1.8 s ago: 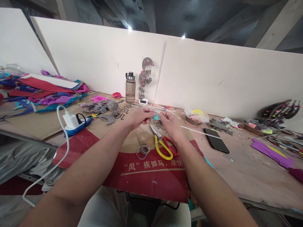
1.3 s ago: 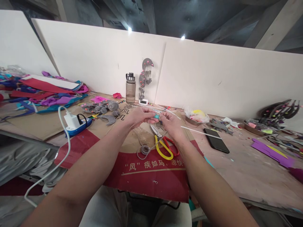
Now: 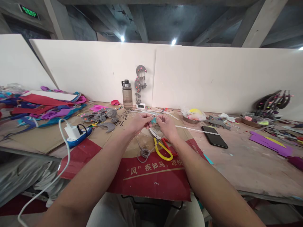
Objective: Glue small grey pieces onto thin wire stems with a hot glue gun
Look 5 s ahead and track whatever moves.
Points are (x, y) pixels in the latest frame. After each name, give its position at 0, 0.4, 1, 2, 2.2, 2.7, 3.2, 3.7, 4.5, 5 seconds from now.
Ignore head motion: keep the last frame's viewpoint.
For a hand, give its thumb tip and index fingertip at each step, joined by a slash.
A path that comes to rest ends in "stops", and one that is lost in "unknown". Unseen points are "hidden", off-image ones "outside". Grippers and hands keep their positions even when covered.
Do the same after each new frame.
left hand: (154, 118)/(153, 121) (154, 119)/(153, 122) (155, 119)/(154, 121) (154, 119)/(150, 122) (154, 120)/(151, 123) (154, 120)/(152, 122) (145, 114)/(145, 116) (149, 114)/(147, 114) (155, 120)/(154, 122) (152, 118)/(152, 120)

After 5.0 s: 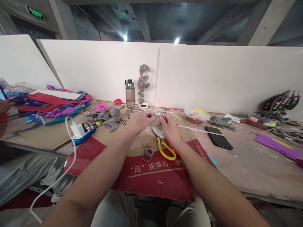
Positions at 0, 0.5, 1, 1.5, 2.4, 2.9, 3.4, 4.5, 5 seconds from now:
small teal craft piece: (157, 117) (159, 118) (159, 121) (156, 119) (122, 106) (124, 106) (150, 110) (148, 107) (141, 104)
left hand: (156, 118)/(156, 119) (159, 118)/(158, 120) (159, 120)/(158, 121) (153, 119)/(155, 119) (120, 106)/(119, 107) (123, 105)/(123, 106) (151, 109)/(149, 108) (147, 107)/(146, 108) (141, 105)/(140, 104)
right hand: (160, 117)/(158, 119) (161, 117)/(161, 118) (161, 118)/(160, 120) (158, 119)/(158, 120) (139, 139)/(135, 141) (148, 126)/(140, 127) (156, 117)/(156, 117) (159, 117)/(157, 118) (170, 127)/(176, 130)

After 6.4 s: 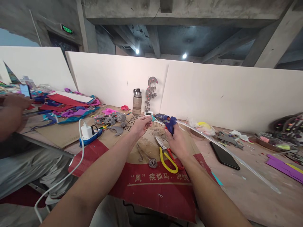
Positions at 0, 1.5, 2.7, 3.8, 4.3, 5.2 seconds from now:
small teal craft piece: (153, 119) (154, 119) (154, 119) (151, 117) (160, 123) (165, 124)
blue hot glue gun: (168, 122) (168, 122) (168, 123) hidden (170, 136) hidden
left hand: (154, 118)/(152, 119) (154, 117)/(153, 119) (155, 118)/(153, 118) (151, 116)/(149, 117) (158, 123)/(158, 123) (163, 127)/(165, 127)

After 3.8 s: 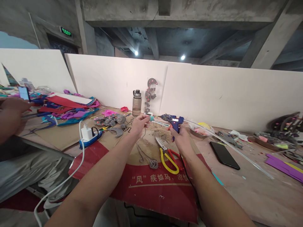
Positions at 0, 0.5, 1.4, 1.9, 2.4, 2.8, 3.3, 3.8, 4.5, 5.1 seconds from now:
small teal craft piece: (151, 118) (160, 124) (165, 125) (165, 126) (163, 125) (163, 127) (164, 127) (163, 129) (167, 131) (166, 132)
left hand: (151, 118)/(149, 118) (158, 124)/(158, 124) (163, 128)/(165, 128) (164, 129)/(166, 130) (162, 127)/(162, 127) (163, 126)/(162, 127) (163, 127)/(163, 128) (164, 127)/(162, 129) (156, 125)/(157, 128) (164, 130)/(165, 131)

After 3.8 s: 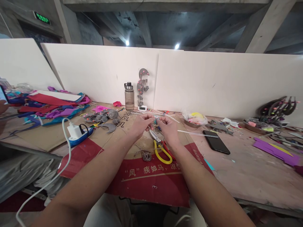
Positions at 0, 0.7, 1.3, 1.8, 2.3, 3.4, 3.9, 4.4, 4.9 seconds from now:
left hand: (156, 119)/(154, 121) (148, 117)/(149, 121) (156, 122)/(157, 123) (154, 123)/(156, 124) (154, 123)/(154, 126) (154, 125)/(155, 125) (154, 123)/(154, 125) (154, 123)/(155, 125) (155, 120)/(155, 124)

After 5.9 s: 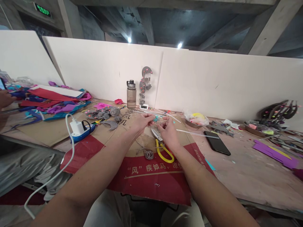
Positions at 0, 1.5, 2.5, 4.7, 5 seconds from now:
small teal craft piece: (156, 119) (147, 112) (147, 112) (151, 114) (154, 115)
left hand: (156, 117)/(154, 120) (148, 111)/(147, 113) (147, 111)/(146, 112) (150, 113)/(150, 114) (152, 115)/(153, 116)

